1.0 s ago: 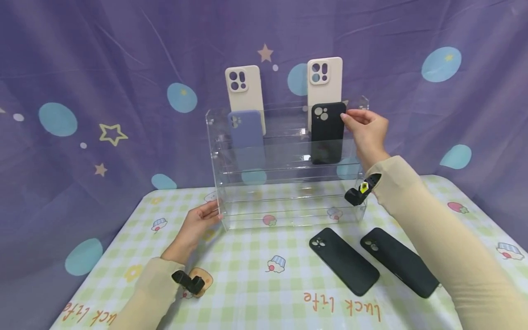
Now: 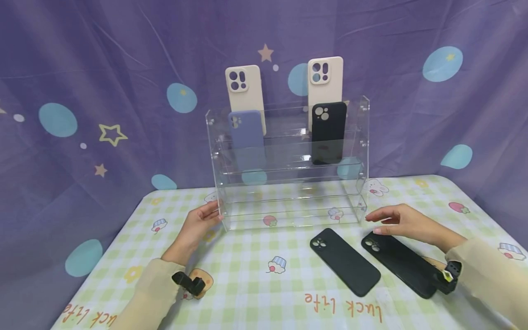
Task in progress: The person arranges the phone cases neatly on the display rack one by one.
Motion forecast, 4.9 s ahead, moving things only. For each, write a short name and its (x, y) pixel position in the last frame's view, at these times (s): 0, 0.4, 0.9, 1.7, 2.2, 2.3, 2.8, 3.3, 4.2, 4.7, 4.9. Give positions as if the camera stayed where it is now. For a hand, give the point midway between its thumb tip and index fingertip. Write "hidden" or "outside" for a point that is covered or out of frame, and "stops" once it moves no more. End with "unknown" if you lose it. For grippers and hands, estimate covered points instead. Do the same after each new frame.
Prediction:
black phone case with vertical lens holes: (400, 263) (400, 263) (400, 263) (402, 264) (401, 263) (401, 263) (405, 263) (404, 260) (349, 215) (302, 183) (286, 168)
right hand: (364, 224) (372, 233) (373, 235) (372, 236) (374, 241) (374, 242) (375, 232) (379, 224) (342, 181) (303, 150) (292, 137)

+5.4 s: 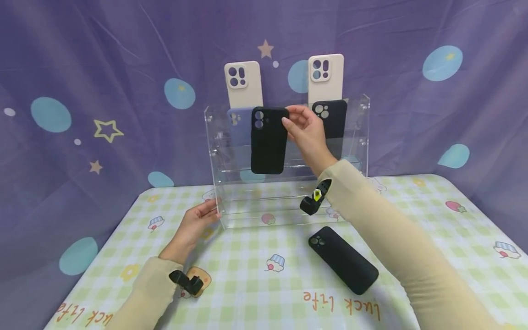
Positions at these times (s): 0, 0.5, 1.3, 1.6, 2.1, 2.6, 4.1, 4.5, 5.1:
black phone case with vertical lens holes: (269, 140) (250, 149) (247, 166) (247, 170) stops
right hand: (277, 116) (256, 126) (249, 144) (249, 149) (248, 149) (252, 148) (308, 210) (316, 229) (314, 236)

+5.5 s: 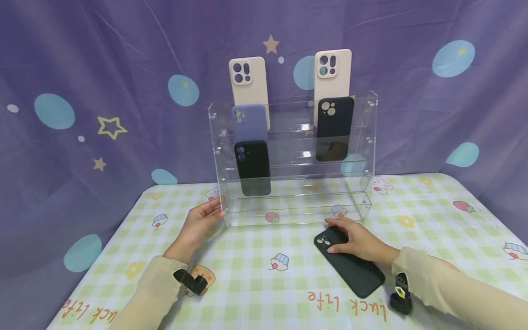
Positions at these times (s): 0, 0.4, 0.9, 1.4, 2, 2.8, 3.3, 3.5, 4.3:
large black phone case: (349, 261) (350, 265) (349, 267) (348, 265) (349, 245) (344, 137) (339, 154) (338, 158) (334, 165)
right hand: (319, 234) (320, 236) (321, 239) (320, 234) (330, 204) (352, 107) (347, 128) (347, 133) (341, 142)

